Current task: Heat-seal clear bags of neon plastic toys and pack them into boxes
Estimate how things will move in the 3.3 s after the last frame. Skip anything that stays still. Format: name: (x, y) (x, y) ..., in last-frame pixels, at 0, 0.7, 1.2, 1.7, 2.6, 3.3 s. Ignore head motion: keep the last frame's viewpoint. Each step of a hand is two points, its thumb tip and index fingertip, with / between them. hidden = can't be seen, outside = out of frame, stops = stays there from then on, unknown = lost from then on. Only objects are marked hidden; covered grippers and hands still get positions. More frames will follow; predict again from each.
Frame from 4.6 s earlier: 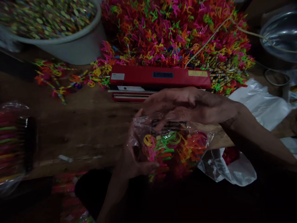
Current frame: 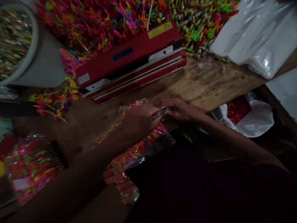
bundle of neon plastic toys: (132, 146) (130, 130) (139, 134) (126, 125) (135, 124) (129, 124)
crinkled clear plastic bag: (137, 142) (134, 131) (137, 131) (129, 127) (133, 125) (124, 128)
left hand: (159, 114)/(154, 120) (152, 116)/(148, 122) (145, 111)/(146, 115) (166, 118)/(163, 109) unknown
right hand: (160, 113)/(163, 116) (162, 103)/(159, 106) (163, 105)/(153, 101) (166, 112)/(165, 114) (171, 100)/(164, 96) (166, 128)/(161, 129)

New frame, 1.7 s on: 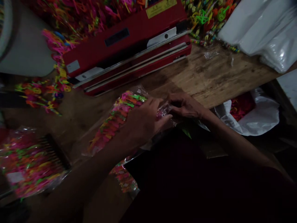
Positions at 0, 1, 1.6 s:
bundle of neon plastic toys: (122, 121) (133, 119) (125, 119)
crinkled clear plastic bag: (125, 123) (131, 119) (121, 123)
right hand: (166, 107)/(165, 109) (171, 93)/(164, 88) (166, 124)/(160, 125)

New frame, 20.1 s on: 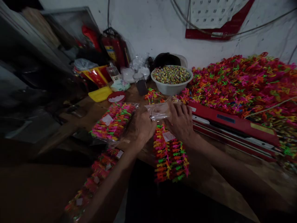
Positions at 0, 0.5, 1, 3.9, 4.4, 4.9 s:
bundle of neon plastic toys: (170, 154) (170, 154) (170, 154) (176, 184) (180, 174) (181, 184)
clear plastic bag: (159, 111) (162, 107) (163, 113) (165, 146) (173, 146) (172, 151)
right hand: (166, 116)/(165, 100) (187, 104)/(188, 109) (180, 107)/(180, 114) unknown

